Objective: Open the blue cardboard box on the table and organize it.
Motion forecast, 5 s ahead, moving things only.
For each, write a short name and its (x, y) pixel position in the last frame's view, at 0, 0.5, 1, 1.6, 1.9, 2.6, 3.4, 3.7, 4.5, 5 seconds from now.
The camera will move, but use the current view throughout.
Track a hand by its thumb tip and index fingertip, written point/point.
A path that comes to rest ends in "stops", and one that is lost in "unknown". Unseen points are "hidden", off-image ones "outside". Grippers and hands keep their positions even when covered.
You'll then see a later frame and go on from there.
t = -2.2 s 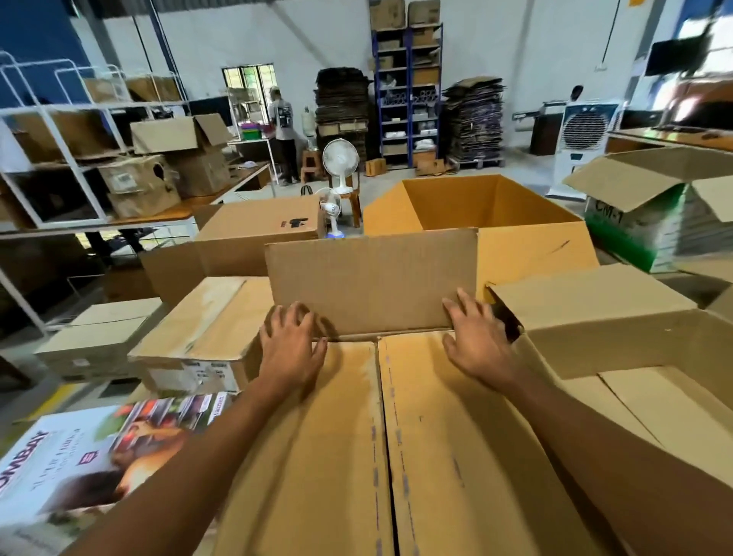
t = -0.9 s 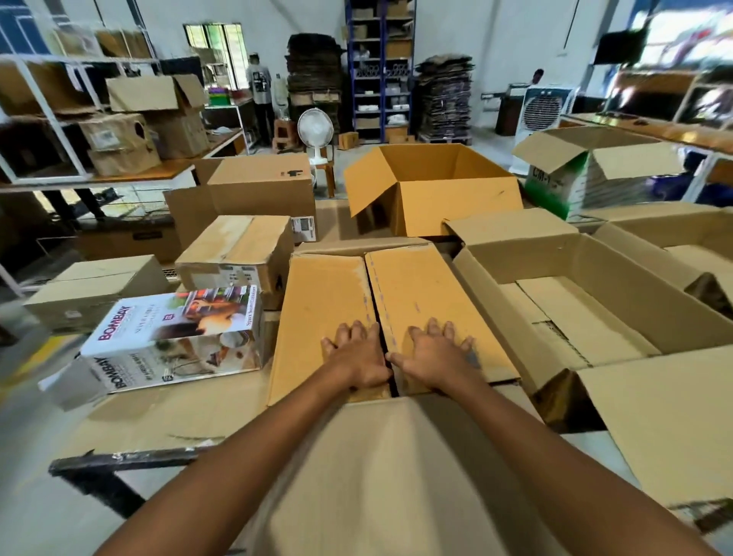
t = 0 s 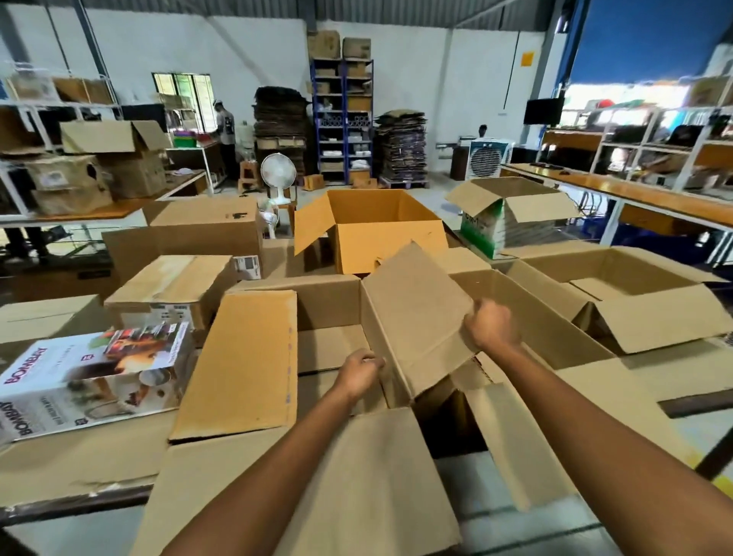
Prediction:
large shallow cardboard box with orange-tan flaps: (332, 373) (297, 356) (293, 371) (287, 372) (285, 369) (281, 373) (323, 347) (324, 346) (318, 357) (314, 358)
left hand: (382, 362)/(384, 364) (390, 330)/(386, 331) (384, 361)/(376, 351) (301, 390)/(289, 377) (249, 356)/(245, 347) (59, 393)/(38, 383) (165, 371)/(190, 380) (194, 353)/(216, 370) (202, 386)/(220, 374) (230, 421)/(222, 409)
right hand: (470, 313)/(472, 316) (452, 327)/(452, 330) (404, 375)/(402, 388) (366, 375)/(357, 366) (365, 372)/(357, 360) (226, 408)/(236, 409) (173, 362)/(191, 356) (197, 374)/(210, 365) (264, 414)/(293, 415) (270, 416)/(298, 420)

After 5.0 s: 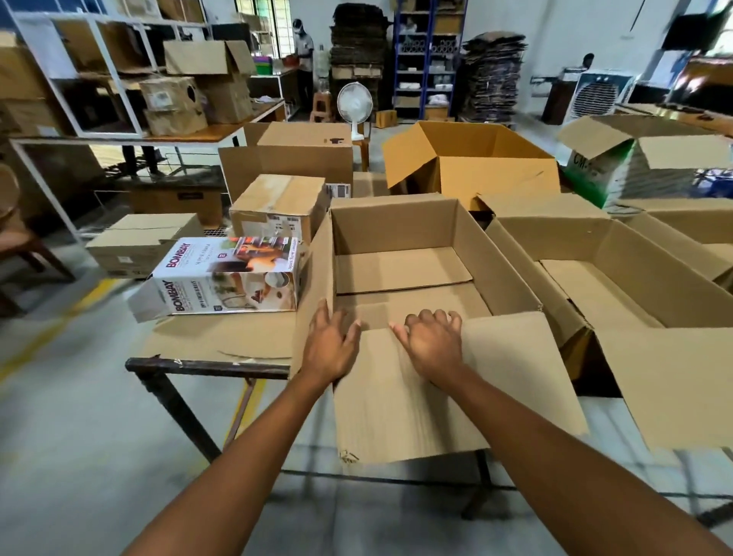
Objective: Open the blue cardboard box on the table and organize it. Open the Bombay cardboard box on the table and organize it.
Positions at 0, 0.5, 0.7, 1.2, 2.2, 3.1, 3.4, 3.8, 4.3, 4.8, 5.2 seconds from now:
large shallow cardboard box with orange-tan flaps: (412, 287) (437, 302) stops
white printed Bombay box: (229, 275) (229, 275) (229, 275) (229, 275) (230, 269) (213, 252) (215, 250) (240, 256) (234, 265) (218, 273) (225, 279)
left hand: (358, 322)/(345, 312) (277, 404)/(257, 372) (207, 454)/(187, 423) (75, 433)/(68, 404) (163, 244)/(162, 253) (174, 181)/(191, 189) (199, 186)/(217, 173) (194, 186)/(201, 179) (178, 200)/(188, 181) (181, 195)/(198, 178) (186, 199)/(201, 175)
right hand: (394, 323)/(411, 333) (322, 391)/(329, 359) (251, 438)/(262, 397) (135, 414)/(153, 380) (202, 249)/(234, 227) (204, 189)/(209, 199) (171, 170)/(213, 159) (252, 194)/(273, 177) (240, 188)/(235, 206) (188, 197)/(210, 186) (179, 235)/(207, 197)

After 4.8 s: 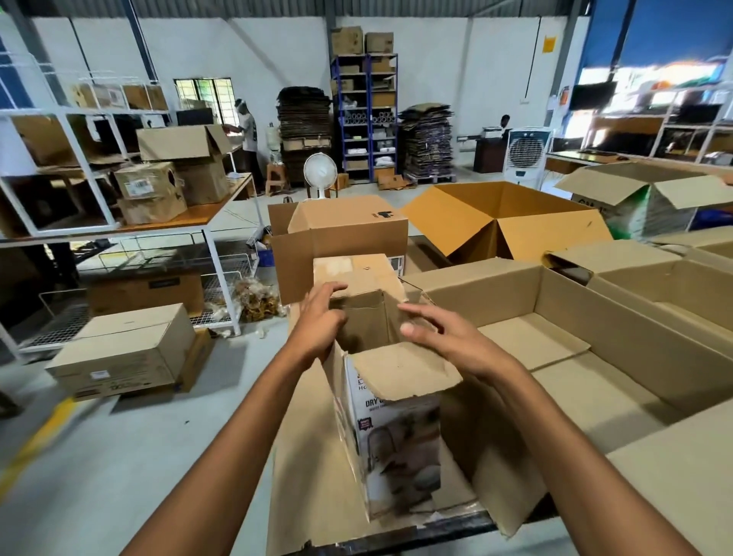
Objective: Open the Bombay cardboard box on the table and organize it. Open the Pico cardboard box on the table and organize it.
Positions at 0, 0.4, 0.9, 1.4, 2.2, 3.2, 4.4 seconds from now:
white printed Bombay box: (387, 407) (388, 410) (392, 415) (392, 412) (315, 352) stops
small taped Pico cardboard box: (355, 275) (355, 275) (355, 275) (355, 275) (355, 275) (355, 275) (344, 292)
left hand: (345, 316)/(351, 289) (338, 318)/(343, 284) (347, 333)/(345, 298) (336, 314)/(316, 291) outside (156, 373)/(161, 353) (363, 264)/(365, 257)
right hand: (400, 325)/(395, 301) (392, 378)/(393, 316) (410, 406)/(411, 336) (414, 419)/(451, 336) outside (184, 388)/(215, 362) (364, 291)/(399, 307)

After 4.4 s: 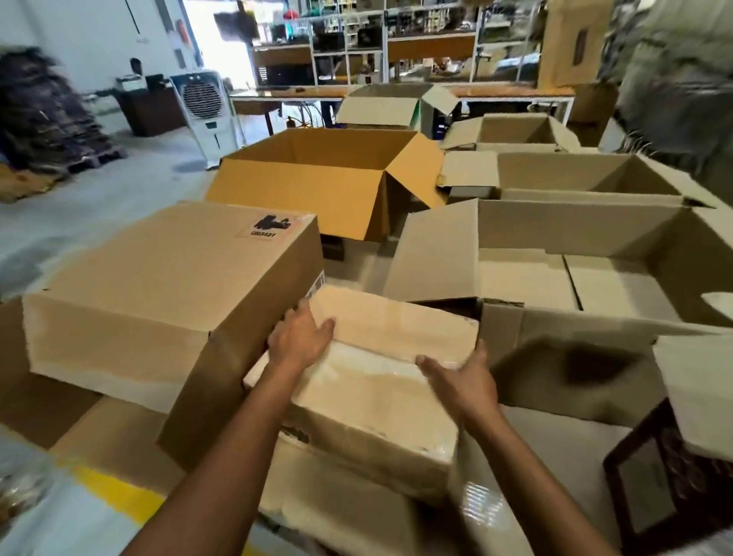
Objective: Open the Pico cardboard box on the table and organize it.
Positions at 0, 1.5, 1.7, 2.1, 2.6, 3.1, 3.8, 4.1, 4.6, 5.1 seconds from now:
small taped Pico cardboard box: (372, 384) (403, 422) (409, 431) (416, 416) (404, 443) (407, 457) (416, 460) (415, 463) (416, 462) (405, 515)
left hand: (331, 319)/(305, 307) (286, 328)/(326, 346) (284, 329)/(308, 367) (370, 293)/(360, 275) (332, 321)/(328, 316) (337, 428)/(334, 397) (455, 491)/(466, 475) (395, 385)/(383, 351) (323, 371)/(339, 380) (321, 370)/(336, 379)
right hand: (419, 357)/(470, 337) (560, 444)/(566, 418) (627, 423)/(567, 432) (526, 361)/(565, 369) (529, 454)/(571, 416) (500, 550)/(556, 475) (465, 440)/(487, 413) (458, 437)/(482, 418) (458, 437)/(487, 417) (503, 438)/(499, 469)

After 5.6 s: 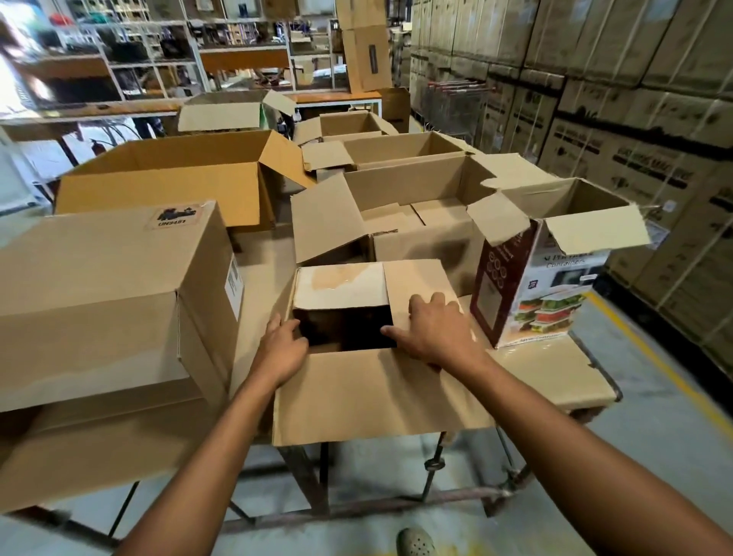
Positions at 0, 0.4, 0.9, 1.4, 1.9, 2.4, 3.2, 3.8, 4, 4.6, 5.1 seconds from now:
small taped Pico cardboard box: (372, 338) (375, 336) (374, 328) (357, 331) (360, 331) (360, 317) (356, 337) (355, 326) stops
left hand: (303, 337)/(299, 319) (309, 328)/(305, 308) (359, 313)/(364, 308) (347, 318)/(346, 295) (323, 269)/(335, 261) (348, 239)/(326, 202) (363, 273)/(351, 267) (344, 271)/(333, 261) (299, 292)/(281, 278) (281, 344)/(254, 309) outside
right hand: (386, 326)/(415, 310) (443, 263)/(446, 256) (511, 269)/(519, 269) (465, 318)/(468, 326) (404, 279)/(407, 245) (391, 254)/(405, 204) (368, 252)/(383, 251) (382, 251)/(393, 248) (388, 276)/(402, 269) (336, 326)/(349, 290) outside

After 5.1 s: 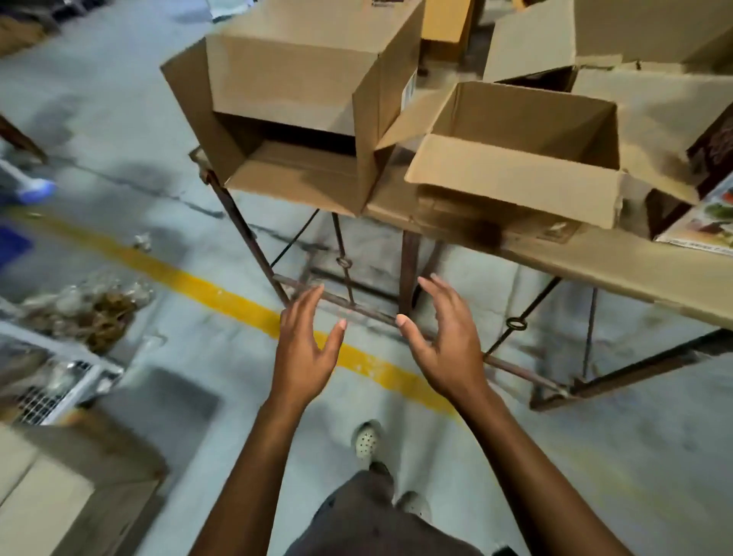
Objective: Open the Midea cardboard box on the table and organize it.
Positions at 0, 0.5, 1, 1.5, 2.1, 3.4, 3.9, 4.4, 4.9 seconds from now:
tall brown cardboard box with UN3481 label: (309, 86) (309, 86) (309, 86) (309, 86) (336, 88) (273, 58) (278, 61) (293, 62) (304, 70)
left hand: (342, 319)/(324, 288) (243, 309)/(227, 281) (173, 187)/(156, 152) (169, 40)/outside (226, 62)/(238, 7) outside outside outside outside
right hand: (401, 315)/(418, 281) (306, 306)/(330, 274) (227, 194)/(255, 167) (222, 84)/(236, 57) (252, 82)/(262, 36) outside outside outside outside

